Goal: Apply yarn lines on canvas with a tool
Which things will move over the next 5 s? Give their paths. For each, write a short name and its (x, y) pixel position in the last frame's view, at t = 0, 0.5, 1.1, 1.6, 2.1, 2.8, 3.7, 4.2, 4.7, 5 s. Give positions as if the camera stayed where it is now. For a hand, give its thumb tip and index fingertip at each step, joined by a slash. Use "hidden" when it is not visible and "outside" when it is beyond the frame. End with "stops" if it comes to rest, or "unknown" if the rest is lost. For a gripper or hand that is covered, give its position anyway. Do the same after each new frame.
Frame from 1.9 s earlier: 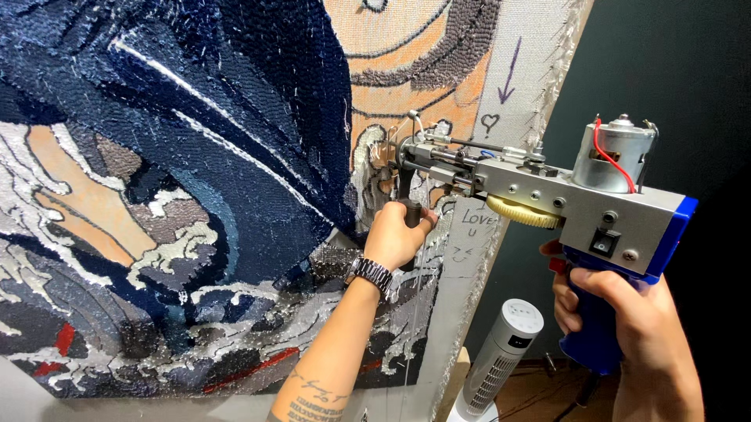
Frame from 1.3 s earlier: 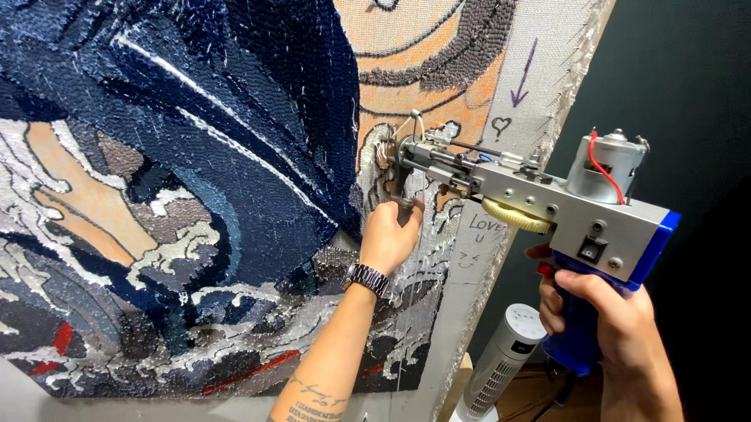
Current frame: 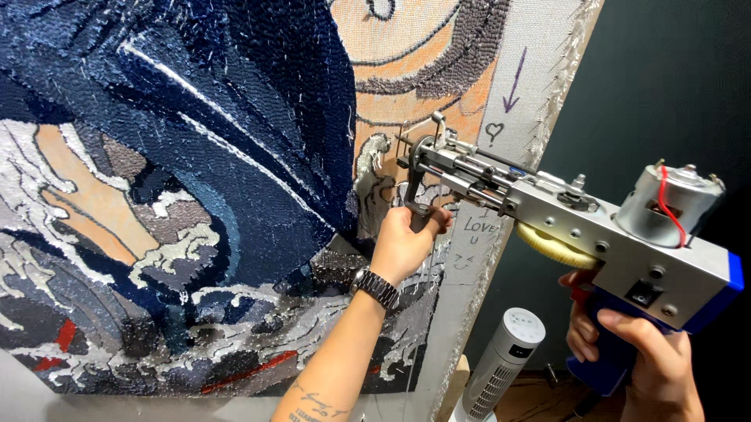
silver and blue tufting gun: (581, 232) (591, 241) (567, 234) (444, 236) (407, 295) (417, 301) (426, 328) (424, 326) (423, 330) (429, 316)
left hand: (444, 211)/(449, 222) (453, 225)/(449, 238) (438, 222)/(447, 229) (349, 263)/(353, 257) (313, 303)/(316, 306) (327, 304)/(334, 309) (330, 319)/(335, 327) (328, 323)/(332, 334) (327, 322)/(330, 336) (337, 314)/(346, 311)
right hand: (608, 313)/(565, 278) (620, 331)/(573, 290) (598, 316)/(557, 287) (554, 182)/(515, 174) (393, 147)/(394, 145) (401, 148)/(411, 151) (397, 175)/(387, 141) (397, 165)/(391, 132) (402, 175)/(394, 135) (526, 225)/(469, 232)

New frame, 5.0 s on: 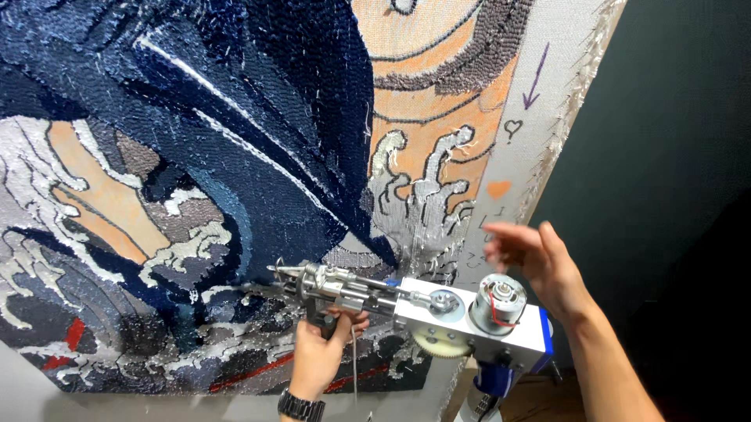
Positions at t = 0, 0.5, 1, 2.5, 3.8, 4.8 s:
silver and blue tufting gun: (444, 316) (502, 331) (552, 318) (566, 306) (534, 280) (517, 270)
left hand: (350, 314)/(359, 311) (403, 316)/(410, 323) (439, 303)/(440, 317) (450, 291)/(441, 307) (425, 284)/(424, 296) (419, 266)/(413, 283)
right hand: (546, 225)/(485, 232) (508, 373)/(514, 383) (557, 377)/(567, 385) (567, 366)/(553, 353) (550, 343)/(537, 333) (530, 329)/(523, 320)

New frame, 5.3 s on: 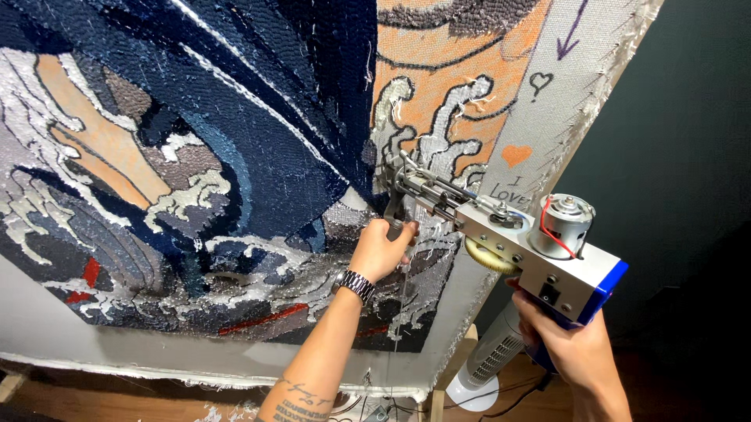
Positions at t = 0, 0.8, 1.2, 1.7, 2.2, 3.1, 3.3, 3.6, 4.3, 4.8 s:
silver and blue tufting gun: (507, 238) (513, 224) (511, 217) (544, 242) (579, 254) (573, 257) (577, 258) (573, 258) (571, 263) (547, 262)
left hand: (415, 224)/(409, 248) (412, 215)/(406, 239) (412, 206)/(401, 231) (438, 218)/(439, 214) (395, 191)/(394, 188) (365, 160)/(367, 163) (377, 182)/(375, 182) (381, 149)/(383, 145) (443, 263)/(433, 248) (444, 233)/(421, 230)
right hand: (518, 299)/(515, 286) (519, 278)/(528, 285) (519, 273)/(525, 273) (557, 301)/(558, 307) (585, 321)/(593, 340) (586, 324)/(587, 320) (589, 323)/(573, 306) (587, 329)/(587, 335) (585, 333)/(582, 321) (561, 332)/(564, 340)

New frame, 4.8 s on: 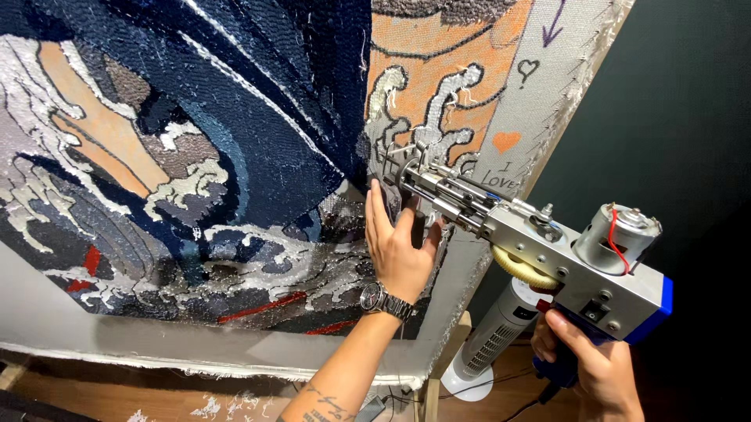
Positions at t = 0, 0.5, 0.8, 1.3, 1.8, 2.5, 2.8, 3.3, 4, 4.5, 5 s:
silver and blue tufting gun: (540, 249) (533, 245) (532, 237) (527, 235) (524, 234) (531, 241) (536, 239) (542, 230) (525, 222) (520, 221) (500, 218)
left hand: (439, 220)/(416, 218) (441, 242)/(438, 239) (435, 247)/(435, 245) (431, 255)/(427, 253) (427, 261)/(426, 251) (405, 255)/(382, 246) (425, 226)/(428, 213) (428, 220)/(414, 252) (422, 216)/(405, 246) (420, 213)/(400, 243) (409, 206)/(415, 223)
right hand: (552, 316)/(555, 324) (546, 310)/(548, 305) (543, 303)/(548, 312) (539, 301)/(534, 301) (539, 301)/(518, 285) (546, 304)/(524, 284) (549, 306)/(535, 299) (550, 297)/(548, 292) (536, 285)/(536, 276) (529, 283)/(534, 271) (506, 279)/(513, 272)

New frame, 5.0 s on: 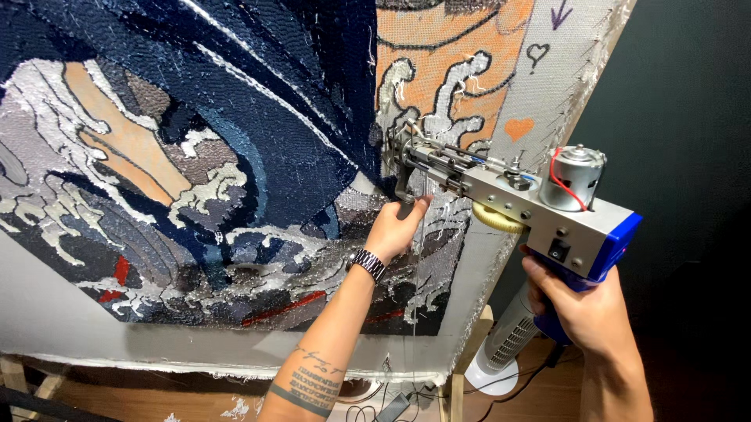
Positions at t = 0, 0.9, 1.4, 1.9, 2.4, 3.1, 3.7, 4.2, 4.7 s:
silver and blue tufting gun: (516, 205) (511, 206) (509, 202) (541, 210) (561, 217) (529, 204) (498, 202) (509, 197) (514, 192)
left hand: (424, 200)/(430, 217) (418, 200)/(413, 220) (416, 191)/(411, 210) (438, 203)/(450, 205) (445, 225)/(456, 232) (445, 216)/(434, 234) (431, 197)/(421, 214) (419, 195)/(422, 192) (417, 189)/(424, 180)
right hand: (526, 265)/(533, 258) (517, 257)/(522, 259) (515, 255)/(520, 255) (553, 267)/(539, 255) (575, 284)/(560, 266) (540, 265)/(535, 254) (507, 261)/(514, 250) (513, 257)/(520, 259) (515, 250)/(522, 252)

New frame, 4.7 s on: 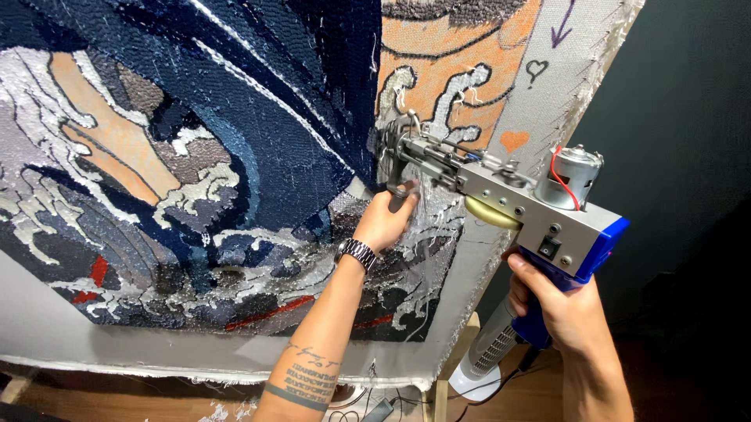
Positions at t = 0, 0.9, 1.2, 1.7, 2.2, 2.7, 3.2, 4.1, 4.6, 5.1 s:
silver and blue tufting gun: (509, 202) (529, 217) (563, 228) (538, 222) (522, 216) (509, 211) (513, 202) (560, 231) (535, 231) (518, 225)
left hand: (412, 196)/(419, 187) (437, 204)/(444, 208) (446, 216)/(454, 227) (443, 220)/(439, 233) (436, 212)/(425, 232) (423, 203)/(415, 223) (420, 195)/(429, 190) (446, 228)/(453, 238) (436, 238)/(446, 249) (435, 226)/(435, 237)
right hand: (510, 259)/(517, 261) (542, 282)/(534, 263) (573, 293)/(556, 273) (552, 287)/(536, 270) (535, 275)/(536, 261) (516, 268)/(522, 274) (516, 264)/(525, 271) (575, 299)/(555, 282) (548, 295)/(535, 281) (529, 282)/(518, 275)

